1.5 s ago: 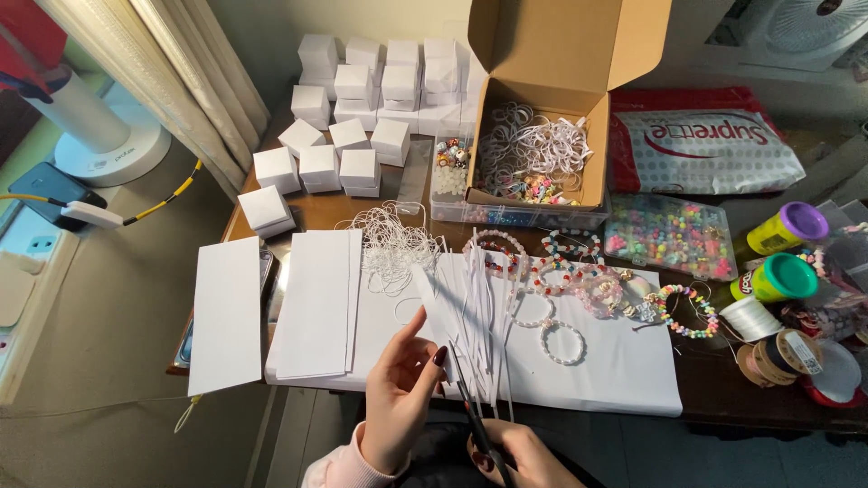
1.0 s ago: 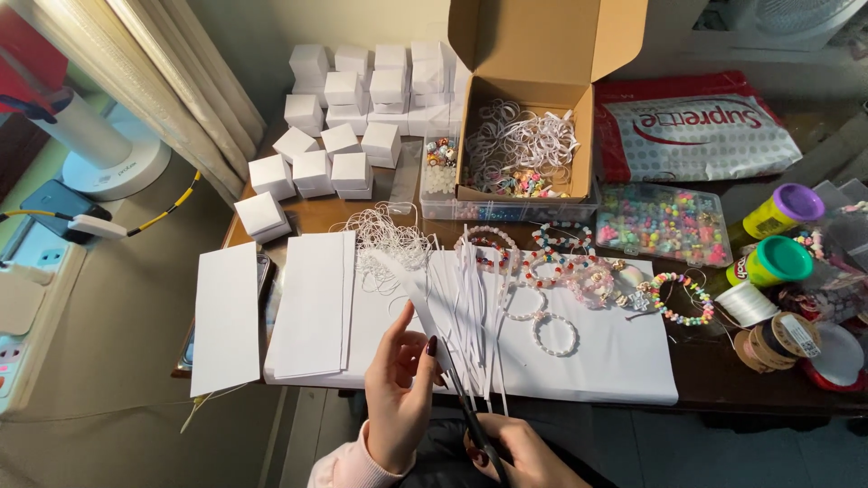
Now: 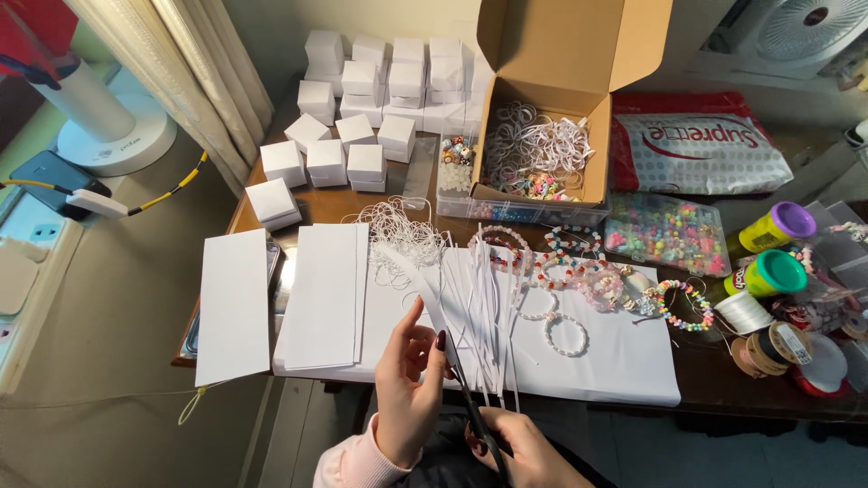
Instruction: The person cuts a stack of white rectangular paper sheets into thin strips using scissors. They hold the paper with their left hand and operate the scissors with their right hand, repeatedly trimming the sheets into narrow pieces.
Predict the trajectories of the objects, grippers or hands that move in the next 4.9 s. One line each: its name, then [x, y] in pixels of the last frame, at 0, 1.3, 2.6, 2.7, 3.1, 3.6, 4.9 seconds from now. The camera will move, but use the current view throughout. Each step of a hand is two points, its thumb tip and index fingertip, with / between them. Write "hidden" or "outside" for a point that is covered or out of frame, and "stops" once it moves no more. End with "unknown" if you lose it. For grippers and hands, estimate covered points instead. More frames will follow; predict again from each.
black-handled scissors: [471, 404] [473, 405] [480, 405] [480, 405] [477, 404] [478, 404] [487, 397]
narrow white paper strip: [430, 301] [431, 302] [442, 303] [441, 304] [440, 306] [446, 318] [466, 313]
left hand: [437, 346]/[422, 302] [439, 347]/[420, 303] [451, 353]/[436, 306] [449, 354]/[434, 308] [446, 351]/[429, 306] [448, 353]/[437, 308] [471, 365]/[464, 318]
right hand: [465, 438]/[481, 447] [465, 436]/[484, 449] [474, 432]/[495, 450] [474, 434]/[490, 449] [472, 433]/[492, 449] [469, 426]/[482, 441] [479, 417]/[491, 437]

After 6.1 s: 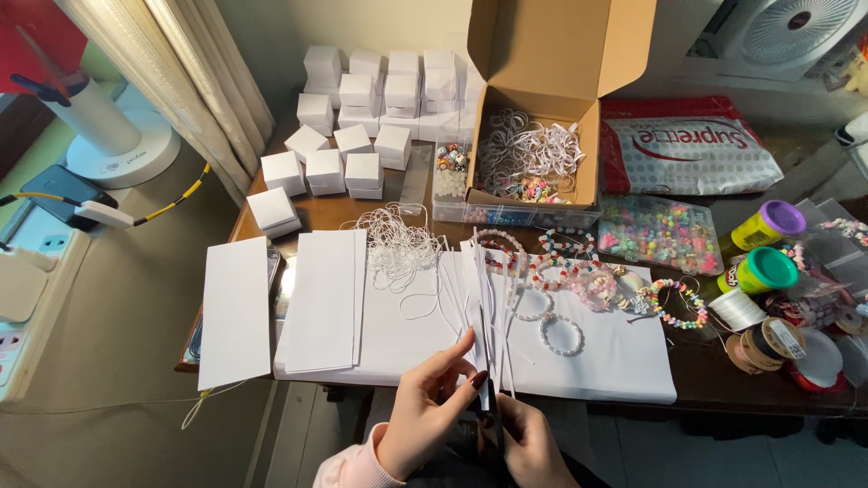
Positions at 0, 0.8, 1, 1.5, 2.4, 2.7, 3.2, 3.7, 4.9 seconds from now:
black-handled scissors: [492, 396] [497, 393] [496, 394] [500, 393] [507, 386] [510, 386] [514, 379] [518, 368] [515, 356]
narrow white paper strip: [477, 325] [484, 330] [484, 330] [489, 335] [498, 343] stops
left hand: [478, 380]/[472, 331] [483, 388]/[480, 335] [483, 389]/[481, 336] [486, 396]/[488, 342] [493, 408]/[500, 354] [495, 413]/[502, 361] [495, 416]/[504, 365] stops
right hand: [480, 411]/[485, 430] [485, 410]/[476, 411] [486, 410]/[486, 425] [489, 400]/[491, 423] [492, 398]/[496, 413] [491, 395]/[498, 409] [499, 387]/[501, 402] [512, 373]/[513, 395] [506, 360]/[511, 379]

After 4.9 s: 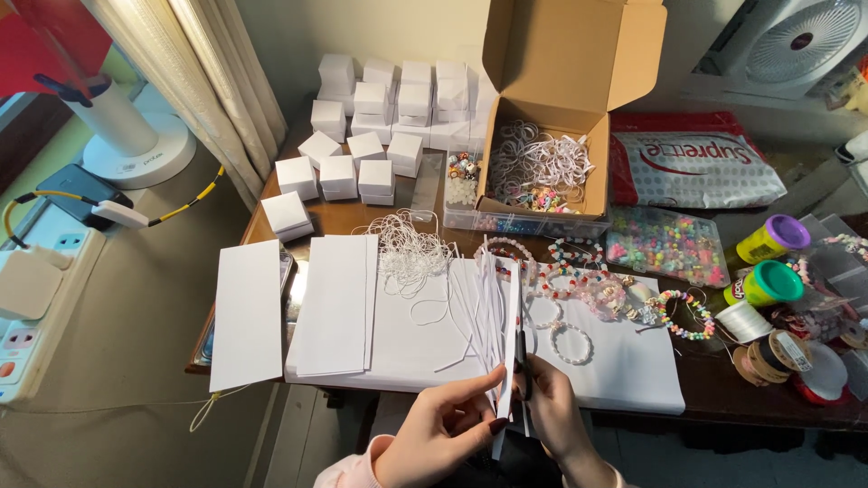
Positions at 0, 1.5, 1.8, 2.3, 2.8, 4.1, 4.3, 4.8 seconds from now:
black-handled scissors: [522, 363] [480, 412] [481, 412] [481, 412] [483, 412] [482, 418] [475, 426] [475, 428]
narrow white paper strip: [510, 352] [436, 310] [438, 307] [438, 306] [441, 307] [441, 314] [427, 315] [418, 315]
left hand: [499, 423]/[507, 372] [446, 350]/[424, 312] [447, 354]/[427, 314] [446, 352]/[425, 312] [448, 351]/[427, 306] [431, 341]/[425, 300] [412, 312]/[436, 305] [415, 310]/[426, 304]
right hand: [514, 367]/[518, 387] [478, 453]/[487, 463] [479, 454]/[487, 464] [481, 454]/[488, 462] [481, 448]/[488, 461] [480, 451]/[500, 461] [476, 464]/[493, 469] [479, 463]/[490, 473]

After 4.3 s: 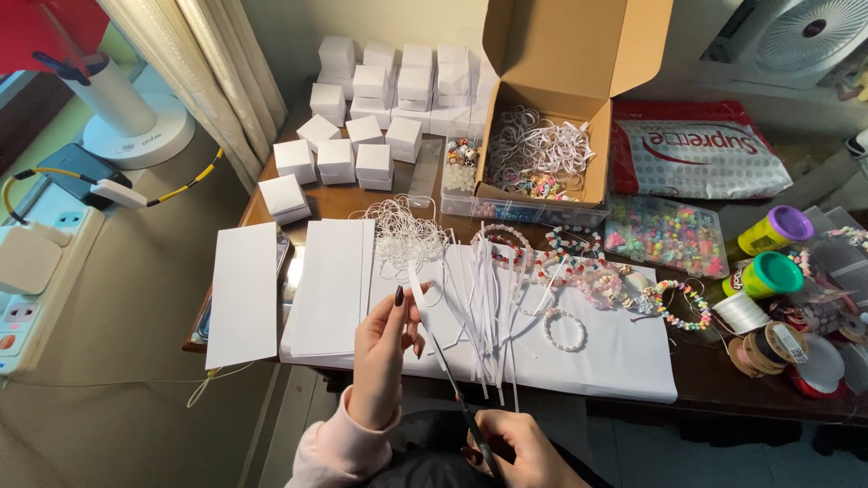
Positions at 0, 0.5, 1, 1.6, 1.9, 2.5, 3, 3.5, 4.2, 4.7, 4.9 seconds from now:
narrow white paper strip: [420, 301] [411, 300] [410, 300] [413, 302] [411, 302] [408, 305] [412, 310] [429, 320] [437, 320] stops
left hand: [405, 297]/[429, 291] [408, 295]/[420, 290] [404, 298]/[415, 289] [404, 301]/[415, 291] [403, 297]/[417, 301] [399, 300]/[421, 285] [404, 305]/[422, 286] [414, 305]/[431, 286] [429, 319]/[448, 297] stops

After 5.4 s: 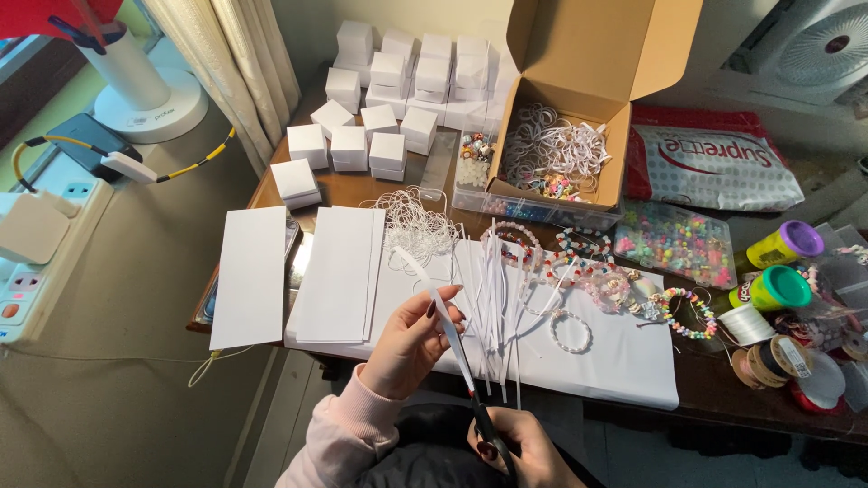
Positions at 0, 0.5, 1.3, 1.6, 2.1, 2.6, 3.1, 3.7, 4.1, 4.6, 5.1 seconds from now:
left hand: [436, 312]/[455, 290] [435, 312]/[455, 290] [439, 315]/[456, 295] [445, 318]/[458, 303] [446, 320]/[460, 307] [445, 320]/[461, 307] [439, 311]/[457, 298] [448, 320]/[461, 308] [434, 308]/[453, 294] [445, 316]/[460, 304] [442, 318]/[459, 303]

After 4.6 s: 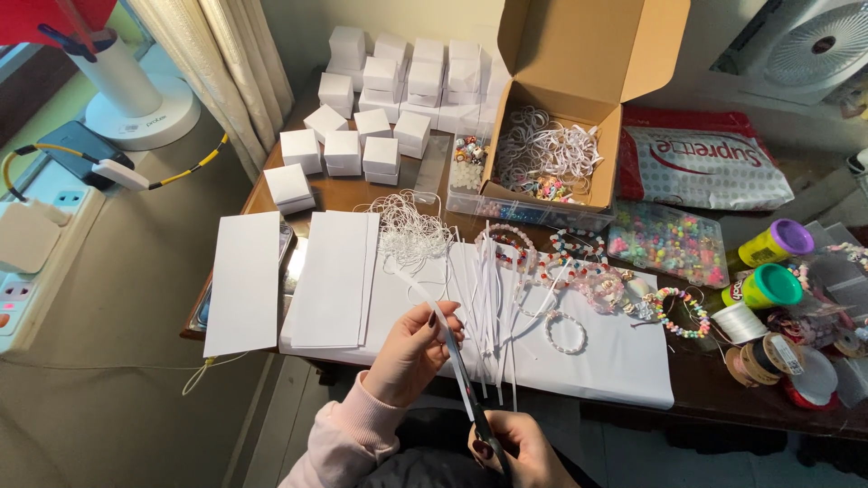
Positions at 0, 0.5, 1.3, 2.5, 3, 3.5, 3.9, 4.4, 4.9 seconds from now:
narrow white paper strip: [446, 328] [446, 329] [452, 337] [450, 334] [449, 334] [453, 337] [455, 339] [458, 339] [466, 338]
left hand: [440, 320]/[454, 307] [437, 322]/[453, 306] [445, 331]/[461, 320] [441, 322]/[456, 314] [440, 321]/[456, 313] [446, 333]/[461, 323] [450, 336]/[464, 330] [457, 337]/[469, 337] [466, 349]/[472, 352]

